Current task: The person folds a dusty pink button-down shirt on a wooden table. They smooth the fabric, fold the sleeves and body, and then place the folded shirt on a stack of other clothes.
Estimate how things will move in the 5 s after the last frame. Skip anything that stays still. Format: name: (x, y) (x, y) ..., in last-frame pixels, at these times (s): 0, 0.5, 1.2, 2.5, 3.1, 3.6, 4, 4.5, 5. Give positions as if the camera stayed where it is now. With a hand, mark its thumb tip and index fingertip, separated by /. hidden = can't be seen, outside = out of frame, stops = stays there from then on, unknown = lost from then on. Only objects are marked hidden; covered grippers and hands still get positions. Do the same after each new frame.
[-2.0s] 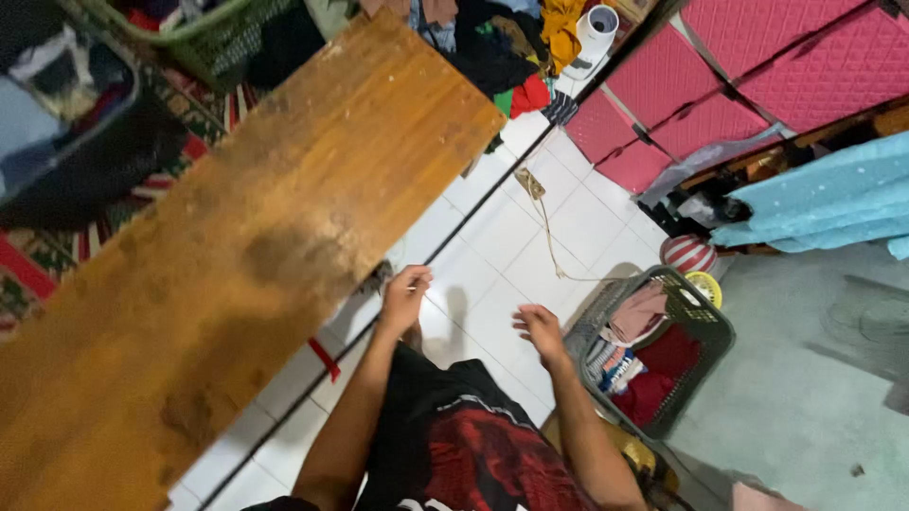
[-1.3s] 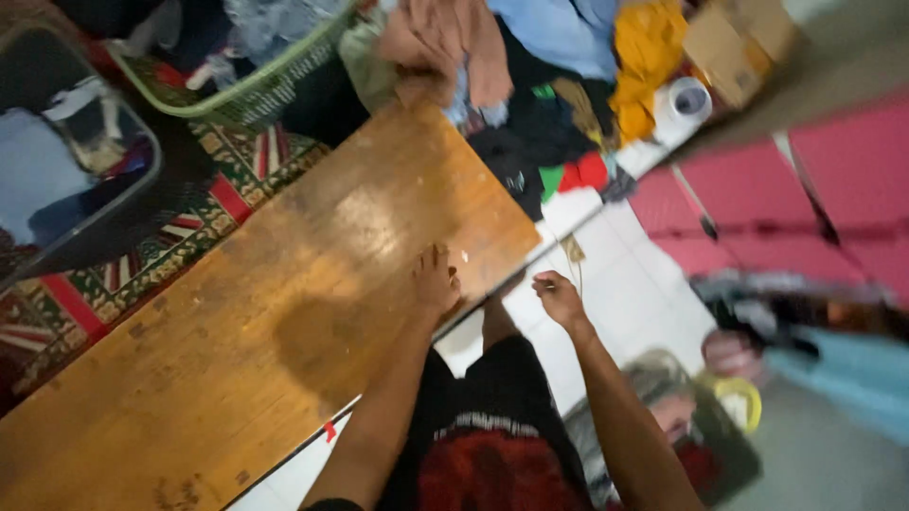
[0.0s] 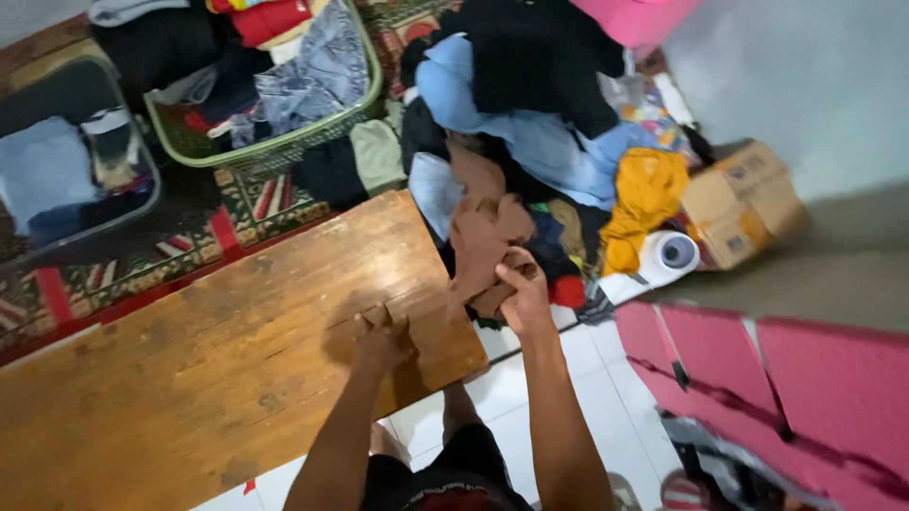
dusty pink button-down shirt: (486, 238) (466, 306) (198, 384) (272, 355) (270, 346) (261, 355) (287, 351) stops
left hand: (412, 355)/(407, 317) (418, 412)/(430, 413) outside outside outside/(211, 492) (200, 491)/(206, 477) (281, 497)/(275, 471) (273, 506)/(278, 488) outside
right hand: (499, 264)/(508, 250) (446, 386)/(454, 362) (212, 405)/(195, 352) (333, 423)/(326, 404) (245, 417)/(229, 375) (224, 500)/(219, 492) (304, 461)/(320, 437) (304, 483)/(314, 483) (325, 450)/(329, 419)

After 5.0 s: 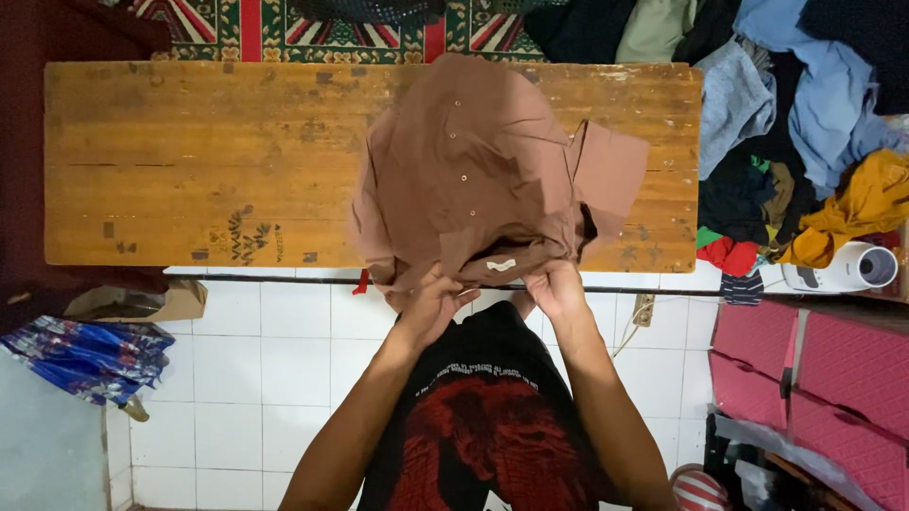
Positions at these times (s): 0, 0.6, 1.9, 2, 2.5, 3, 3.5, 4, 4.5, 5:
dusty pink button-down shirt: (483, 170) (484, 169) (478, 170) (475, 168) (472, 172) (462, 166) (463, 164) (470, 169) (461, 171) (446, 167)
left hand: (461, 285)/(461, 272) (470, 260)/(464, 267) (456, 233)/(457, 219) (467, 229)/(458, 210) (468, 236)/(469, 221) (452, 228)/(463, 202) (435, 204)/(418, 163) (409, 223)/(402, 199) (384, 233)/(363, 192) (405, 243)/(397, 229)
right hand: (530, 265)/(531, 244) (573, 222)/(560, 216) (525, 220)/(535, 208) (514, 218)/(523, 205) (509, 219)/(508, 211) (480, 246)/(471, 206) (501, 213)/(500, 208) (476, 213)/(481, 201) (487, 205)/(504, 194) (518, 200)/(546, 147)

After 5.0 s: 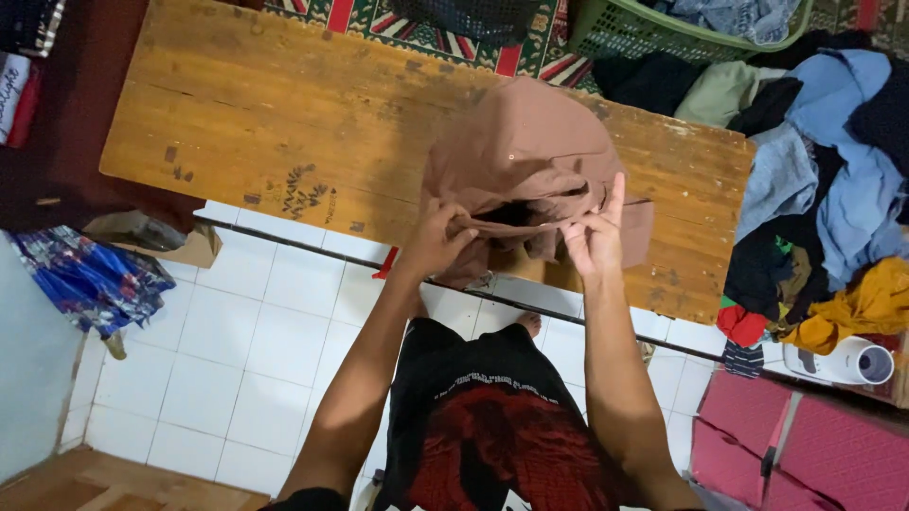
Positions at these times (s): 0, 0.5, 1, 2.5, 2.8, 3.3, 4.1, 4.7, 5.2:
dusty pink button-down shirt: (523, 170) (536, 171) (543, 177) (547, 74) outside (610, 16) (585, 103) (454, 154) (449, 164)
left hand: (472, 229)/(467, 214) (497, 239)/(497, 219) (490, 216)/(487, 212) outside outside outside (406, 198)/(443, 143) (329, 232)/(317, 211) (322, 226)/(299, 214)
right hand: (577, 218)/(613, 176) (594, 233)/(611, 193) (558, 258)/(567, 256) (772, 42)/(775, 21) outside outside outside (443, 209)/(453, 181) (561, 234)/(575, 235)

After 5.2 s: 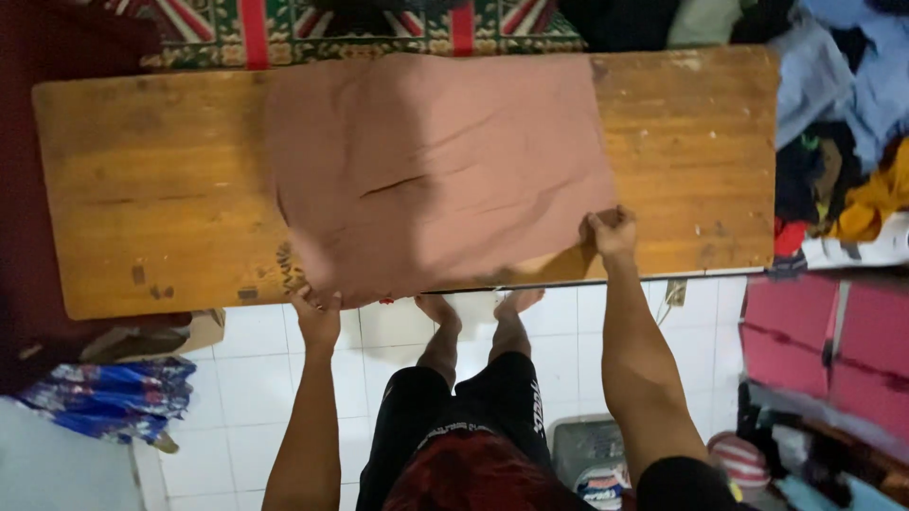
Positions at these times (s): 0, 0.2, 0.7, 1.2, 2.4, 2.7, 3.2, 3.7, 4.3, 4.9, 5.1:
dusty pink button-down shirt: (443, 170) (438, 171) (440, 170) (430, 167) (444, 192) (457, 176) (457, 176) (457, 176) (457, 176) (457, 176) (464, 181)
left hand: (340, 293)/(310, 287) (340, 289)/(330, 291) (330, 288)/(322, 289) (323, 286)/(319, 294) (321, 317)/(317, 325) (326, 271)/(308, 269) (397, 171)/(377, 138) (397, 179)/(373, 145) (394, 179)/(374, 143) (362, 207)/(331, 174) (273, 209)/(262, 202)
right hand: (587, 214)/(602, 209) (584, 207)/(592, 208) (578, 239)/(577, 232) (584, 197)/(591, 205) (557, 314)/(563, 304) (588, 287)/(604, 274) (517, 165)/(530, 123) (438, 139)/(428, 104) (486, 180)/(479, 150) (516, 201)/(525, 170) (517, 204)/(526, 172)

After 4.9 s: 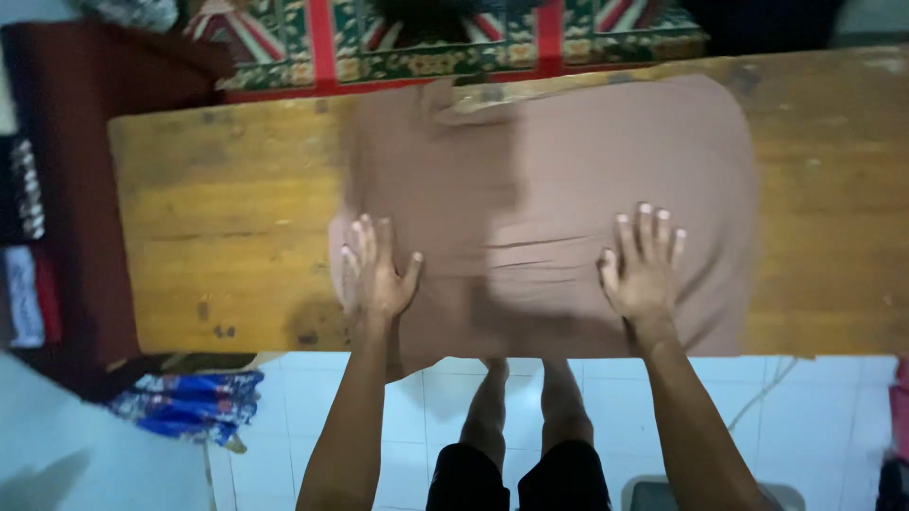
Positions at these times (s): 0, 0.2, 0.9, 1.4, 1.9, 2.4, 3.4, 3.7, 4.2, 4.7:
dusty pink button-down shirt: (543, 224) (538, 223) (506, 222) (547, 188) (553, 186) (563, 184) (558, 194) (559, 199) (531, 211) (522, 200)
left hand: (417, 255)/(384, 219) (322, 253)/(311, 245) (348, 271)/(341, 250) (466, 295)/(466, 281) (436, 292)/(418, 284) (457, 276)/(450, 265) (432, 272)/(421, 263) (410, 264)/(402, 260) (367, 267)/(365, 262) (380, 275)/(376, 268)
right hand: (606, 253)/(620, 215) (607, 256)/(620, 217) (608, 257)/(615, 217) (613, 257)/(617, 217) (472, 250)/(456, 230) (460, 244)/(455, 239) (446, 258)/(441, 254) (456, 245)/(475, 209) (360, 268)/(342, 244) (385, 253)/(376, 245)

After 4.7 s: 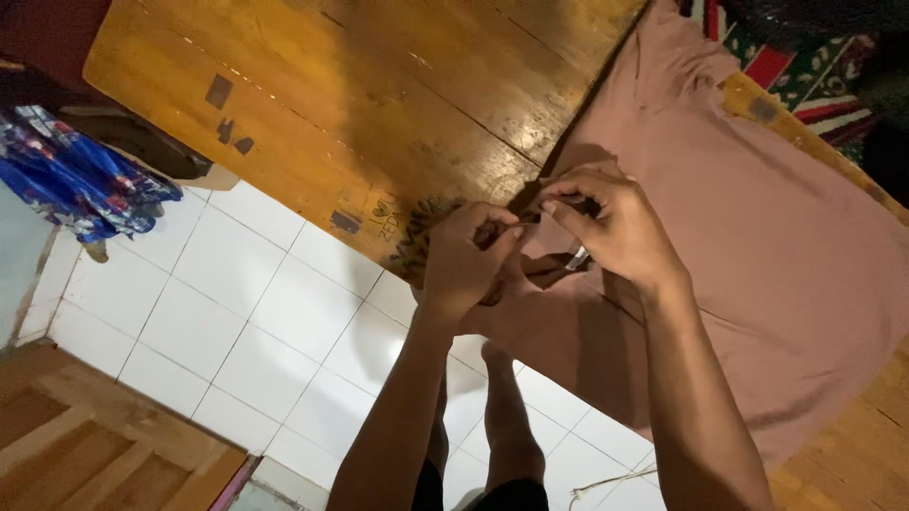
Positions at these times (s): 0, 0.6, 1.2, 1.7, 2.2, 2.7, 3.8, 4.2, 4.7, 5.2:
dusty pink button-down shirt: (699, 248) (709, 242) (714, 246) (713, 251) (713, 260) (716, 261) (707, 260) (652, 246) (602, 229) (632, 228)
left hand: (515, 227)/(515, 215) (530, 226)/(534, 220) (528, 221)/(537, 217) (535, 217)/(536, 205) (529, 223)/(533, 220) (533, 229)/(538, 209) (507, 297)/(501, 265) (405, 266)/(409, 269) (395, 240)/(381, 224) (442, 105)/(440, 50)
right hand: (549, 209)/(545, 192) (550, 209)/(548, 217) (552, 231)/(552, 223) (548, 219)/(544, 213) (543, 219)/(538, 213) (552, 222)/(548, 219) (627, 212)/(632, 213) (550, 106)/(538, 66) (540, 78)/(537, 32) (524, 106)/(567, 47)

